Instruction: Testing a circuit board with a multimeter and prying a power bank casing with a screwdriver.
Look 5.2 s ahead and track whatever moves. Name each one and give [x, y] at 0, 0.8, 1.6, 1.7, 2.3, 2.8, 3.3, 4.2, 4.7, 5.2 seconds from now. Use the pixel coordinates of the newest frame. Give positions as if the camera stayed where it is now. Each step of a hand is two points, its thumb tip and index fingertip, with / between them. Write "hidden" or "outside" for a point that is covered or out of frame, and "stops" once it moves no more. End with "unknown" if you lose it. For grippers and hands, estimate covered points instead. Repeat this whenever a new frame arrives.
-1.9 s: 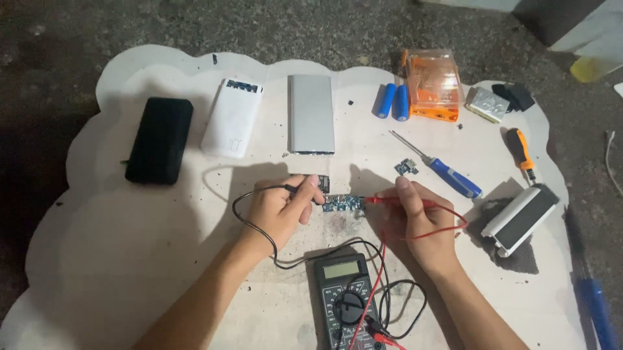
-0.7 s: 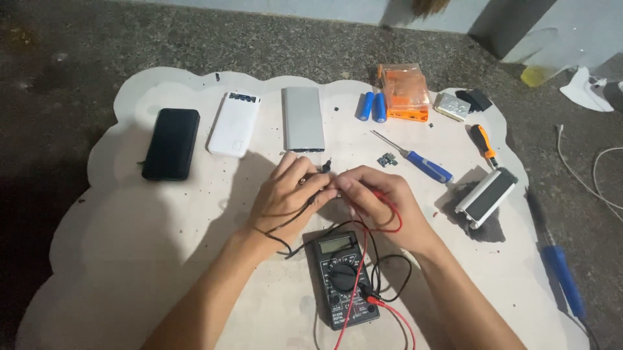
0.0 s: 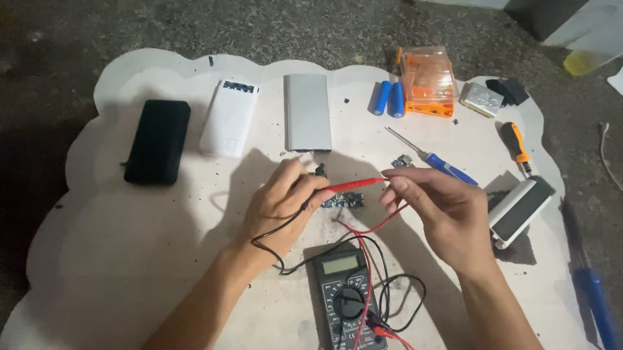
red multimeter probe: [354, 185] [354, 187] [391, 185] [397, 180] [367, 240] [370, 234] [372, 244] [364, 249] [399, 191] [387, 186]
black multimeter probe: [317, 179] [317, 177] [313, 188] [311, 182] [322, 205] [331, 221] hidden hidden [302, 187] [303, 185]
left hand: [328, 194]/[324, 185] [330, 195]/[321, 186] [315, 179]/[335, 187] [299, 168]/[328, 186] [343, 232]/[339, 226] [345, 233]/[337, 238] [340, 232]/[343, 223] [332, 227]/[336, 225] [311, 177]/[325, 194] [323, 181]/[326, 187]
right hand: [397, 186]/[383, 177] [385, 196]/[374, 189] [393, 179]/[372, 192] [390, 169]/[375, 186] [344, 235]/[331, 207] [329, 238]/[328, 204] [328, 235]/[328, 208] [337, 235]/[328, 207] [427, 166]/[391, 177] [381, 170]/[372, 184]

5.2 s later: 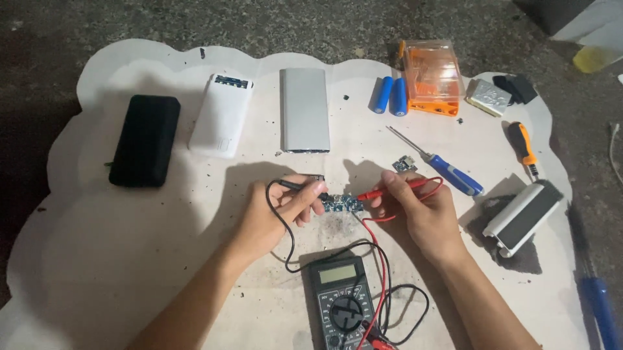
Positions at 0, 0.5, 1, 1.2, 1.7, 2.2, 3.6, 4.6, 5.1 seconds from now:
red multimeter probe: [389, 190] [391, 191] [392, 192] [391, 195] [392, 197] [391, 198] [384, 193] [406, 195] [398, 196]
left hand: [321, 185]/[325, 191] [323, 191]/[326, 188] [320, 188]/[323, 193] [314, 184]/[318, 197] [313, 184]/[315, 202] [316, 186]/[318, 203] [318, 182]/[324, 195] [320, 182]/[328, 189] [325, 190]/[328, 194]
right hand: [383, 173]/[374, 187] [379, 174]/[368, 191] [380, 175]/[371, 190] [385, 176]/[377, 191] [384, 181]/[376, 205] [392, 180]/[387, 201] [349, 216]/[360, 193] [409, 180]/[399, 200] [387, 183]/[378, 189]

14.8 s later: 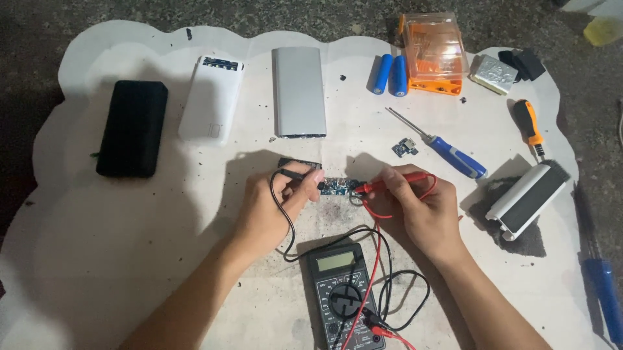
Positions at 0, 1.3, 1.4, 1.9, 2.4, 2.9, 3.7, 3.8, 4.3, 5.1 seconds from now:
red multimeter probe: [389, 183] [393, 181] [393, 179] [394, 180] [393, 180] [393, 181] [397, 179] stops
right hand: [380, 171]/[372, 180] [382, 169]/[375, 179] [379, 169]/[373, 180] [381, 167]/[373, 178] [382, 169]/[374, 179] [382, 168]/[373, 176] [393, 167]/[383, 176] [395, 165]/[386, 175] [397, 163]/[388, 175] [394, 166]/[385, 179]

